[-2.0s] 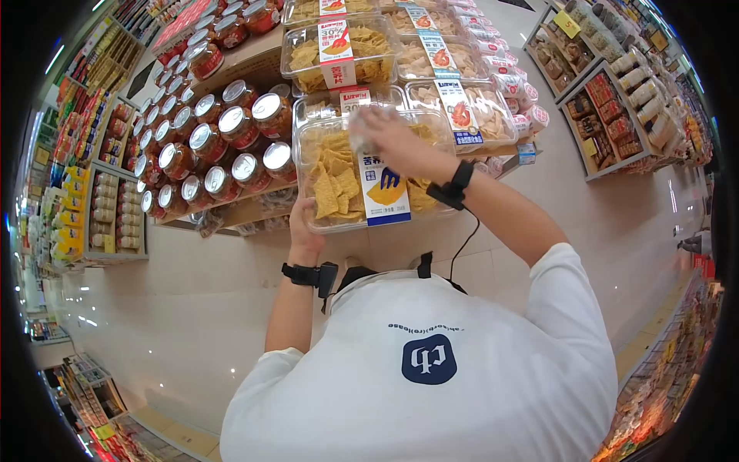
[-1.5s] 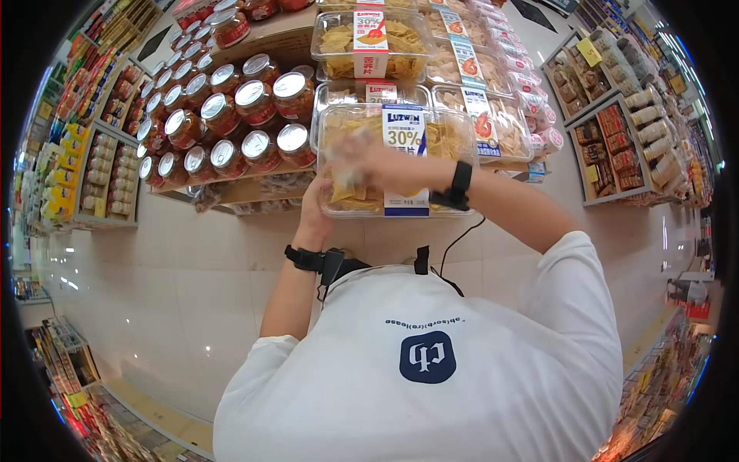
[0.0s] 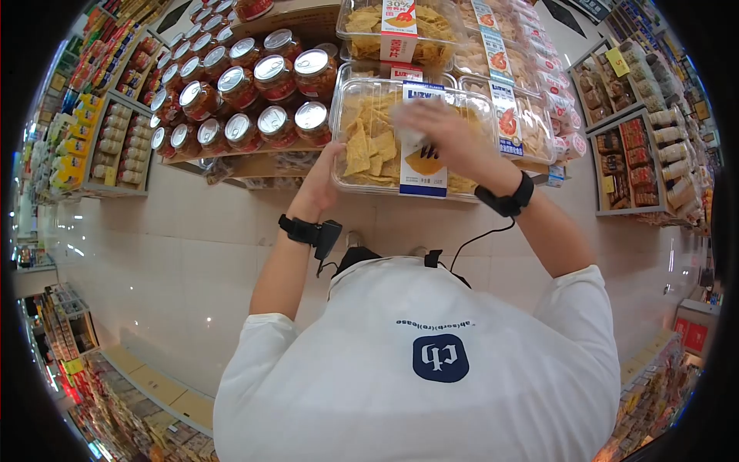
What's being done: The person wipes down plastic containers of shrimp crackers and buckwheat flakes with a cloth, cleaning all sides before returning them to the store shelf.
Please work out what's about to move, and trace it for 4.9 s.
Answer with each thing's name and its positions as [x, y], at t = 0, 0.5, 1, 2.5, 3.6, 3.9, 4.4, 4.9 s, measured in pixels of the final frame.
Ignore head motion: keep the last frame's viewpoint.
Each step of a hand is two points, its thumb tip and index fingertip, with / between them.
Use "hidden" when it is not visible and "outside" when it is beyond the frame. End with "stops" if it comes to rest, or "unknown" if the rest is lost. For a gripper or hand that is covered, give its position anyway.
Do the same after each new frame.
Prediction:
clear buckwheat flakes box with blue label: [416, 139] [419, 137] [417, 137] [451, 119] [446, 131] [447, 124] [460, 130] [471, 150]
grey-white cleaning cloth: [408, 125] [436, 101] [467, 155] [559, 127] [456, 103] [491, 118] [532, 114] [520, 112]
left hand: [342, 139]/[364, 134] [340, 130]/[338, 140] [339, 127]/[337, 135] [366, 140]/[332, 138] [401, 163]/[368, 167] [387, 165]/[354, 172] [375, 163]/[331, 161] [379, 176]/[336, 163]
right hand: [428, 140]/[396, 120] [451, 121]/[428, 92] [481, 174]/[453, 145] [554, 133]/[560, 111] [480, 117]/[451, 73] [499, 135]/[486, 92] [532, 137]/[525, 97] [530, 126]/[519, 97]

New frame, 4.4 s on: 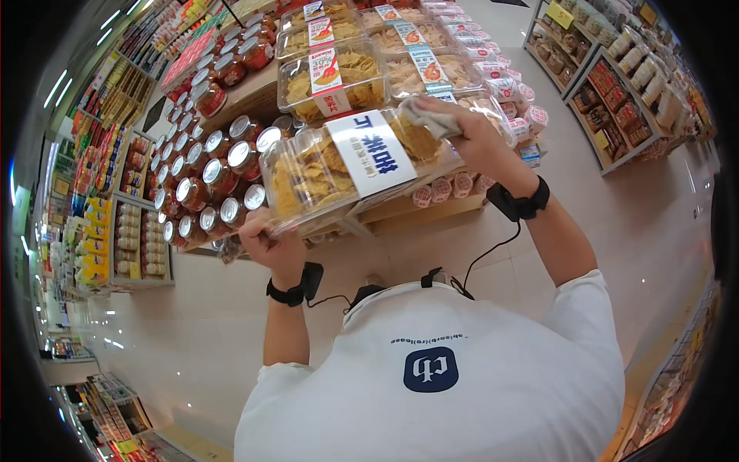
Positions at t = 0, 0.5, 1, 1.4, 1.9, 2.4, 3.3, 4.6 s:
clear buckwheat flakes box with blue label: [360, 165] [380, 176] [376, 174] [358, 167] [386, 149] [394, 188] [417, 201] [314, 220]
grey-white cleaning cloth: [430, 118] [422, 120] [462, 151] [471, 144] [485, 161] [425, 190] [454, 186] [411, 191]
left hand: [296, 218]/[270, 225] [301, 226]/[275, 226] [292, 209]/[271, 220] [262, 210]/[250, 213] [294, 199]/[259, 189] [386, 211]/[367, 196] [377, 224]/[356, 220] [266, 242]/[252, 243]
right hand: [443, 137]/[412, 107] [440, 128]/[412, 109] [480, 163]/[446, 148] [464, 148]/[456, 130] [447, 163]/[461, 138] [437, 196]/[410, 168] [463, 192]/[439, 178] [401, 202]/[395, 179]

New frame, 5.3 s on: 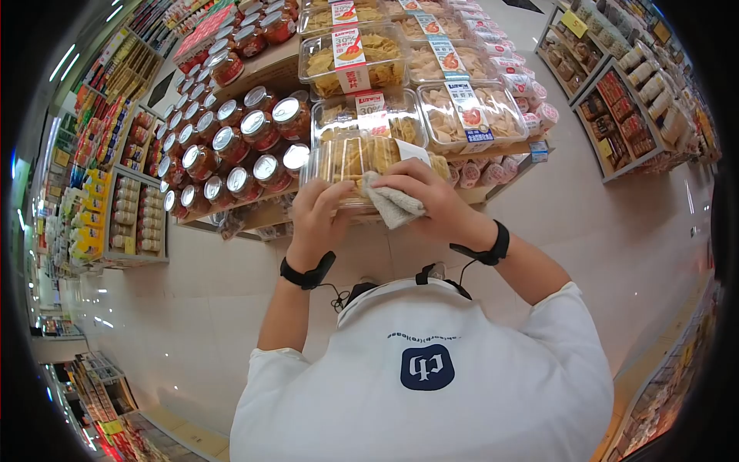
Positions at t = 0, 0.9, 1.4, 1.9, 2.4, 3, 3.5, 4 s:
clear buckwheat flakes box with blue label: [372, 173] [375, 168] [368, 172] [377, 175] [377, 177] [382, 173] [366, 139] [365, 154]
grey-white cleaning cloth: [393, 202] [412, 182] [437, 174] [432, 168] [440, 168] [469, 156] [435, 165] [437, 134]
left hand: [354, 203]/[352, 182] [334, 195]/[323, 186] [294, 187]/[286, 181] [307, 194]/[298, 187] [312, 198]/[304, 191] [294, 191]/[283, 182] [379, 175]/[387, 151] [357, 181]/[365, 178]
right hand: [404, 209]/[382, 179] [424, 193]/[393, 172] [448, 192]/[423, 155] [427, 192]/[417, 154] [430, 192]/[433, 148] [441, 179]/[460, 144] [427, 174]/[442, 150] [441, 132]/[445, 121]

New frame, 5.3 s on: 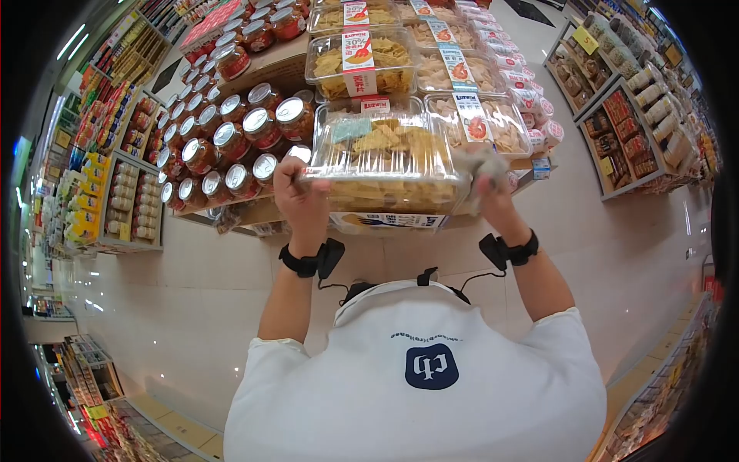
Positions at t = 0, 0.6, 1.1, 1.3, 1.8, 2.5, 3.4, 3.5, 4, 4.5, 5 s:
clear buckwheat flakes box with blue label: [382, 171] [397, 179] [400, 171] [397, 179] [398, 171] [412, 116] [392, 180] [387, 172] [385, 172] [388, 171] [407, 189]
grey-white cleaning cloth: [480, 173] [414, 195] [436, 152] [450, 178] [480, 153] [468, 195] [366, 128] [366, 159] [380, 149] [394, 144] [415, 129]
left hand: [330, 179]/[305, 171] [382, 221]/[352, 196] [379, 207]/[352, 191] [359, 194]/[339, 189] [366, 196]/[331, 186] [311, 143]/[303, 127] [328, 178]/[333, 161] [321, 178]/[321, 164] [324, 178]/[326, 165] [315, 171]/[321, 158] [328, 177]/[333, 162]
right hand: [460, 190]/[465, 162] [415, 200]/[393, 192] [441, 168]/[421, 155] [452, 184]/[432, 178] [471, 176]/[463, 144] [442, 180]/[452, 168] [362, 161]/[358, 109] [370, 182]/[356, 133] [385, 171]/[371, 124] [403, 167]/[389, 118] [420, 148]/[408, 100]

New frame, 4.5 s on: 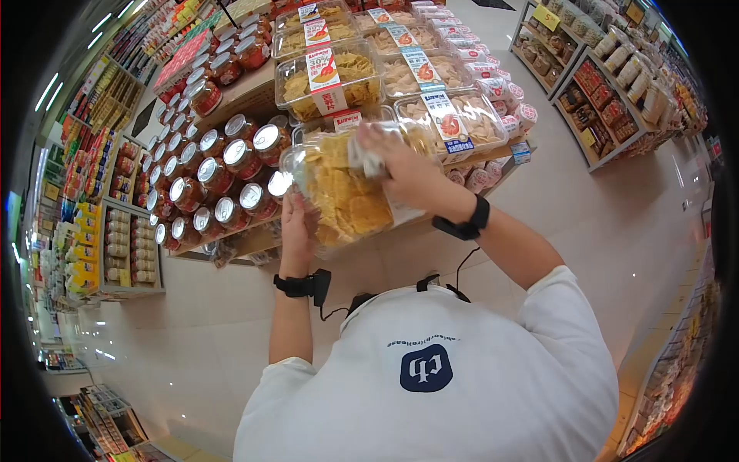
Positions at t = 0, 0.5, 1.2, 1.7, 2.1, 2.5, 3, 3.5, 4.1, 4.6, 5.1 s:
clear buckwheat flakes box with blue label: [367, 182] [388, 197] [363, 186] [368, 183] [352, 186] [339, 192] [346, 158] [341, 140] [343, 131] [347, 129] [349, 128]
grey-white cleaning cloth: [367, 156] [384, 137] [419, 154] [422, 150] [443, 172] [432, 192] [428, 108] [418, 91] [418, 115] [420, 115] [431, 116]
left hand: [297, 193]/[301, 180] [310, 197]/[313, 182] [295, 199]/[299, 186] [295, 204]/[300, 189] [285, 215]/[299, 203] [265, 211]/[283, 201] [281, 173]/[285, 196] [278, 147]/[282, 166] [282, 140]/[285, 160] [281, 141]/[292, 151] [295, 156]/[296, 147]
right hand: [380, 176]/[357, 131] [393, 155]/[374, 111] [430, 171]/[410, 137] [431, 165]/[416, 129] [448, 183]/[438, 149] [424, 204]/[410, 172] [406, 108]/[419, 113] [414, 85]/[416, 84] [401, 121]/[407, 109] [402, 118]/[412, 113] [409, 117]/[421, 113]

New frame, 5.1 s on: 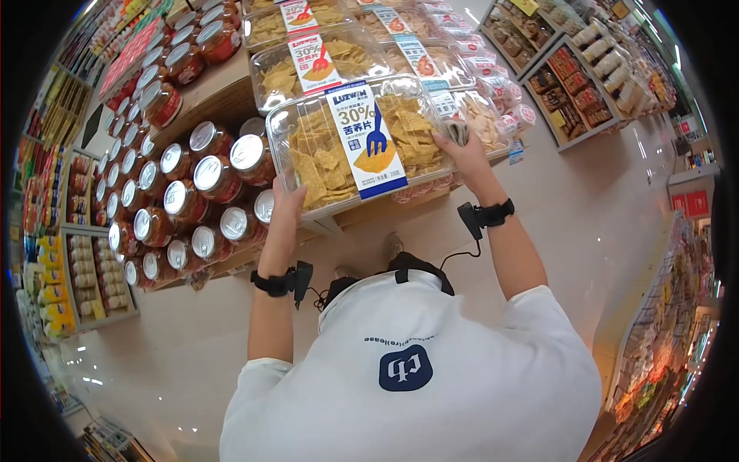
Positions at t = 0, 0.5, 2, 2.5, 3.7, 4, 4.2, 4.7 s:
clear buckwheat flakes box with blue label: [361, 143] [471, 115] stops
grey-white cleaning cloth: [457, 133] [536, 118] [410, 184] [424, 209] [381, 187] [334, 178] [319, 208] [326, 222]
clear buckwheat flakes box with red label: [412, 163] [412, 163] [343, 160] [363, 192] [349, 203] [347, 201] [344, 203] [337, 206]
left hand: [301, 186]/[294, 169] [438, 147]/[418, 127] [294, 197]/[294, 197] [307, 238]/[304, 238] [305, 211]/[301, 202] stops
right hand: [436, 134]/[442, 126] [524, 118]/[523, 115] [403, 183]/[412, 171] [420, 203]/[422, 195] [390, 190]/[382, 172] [346, 191]/[330, 167] [335, 220]/[305, 198] [343, 229]/[316, 208]

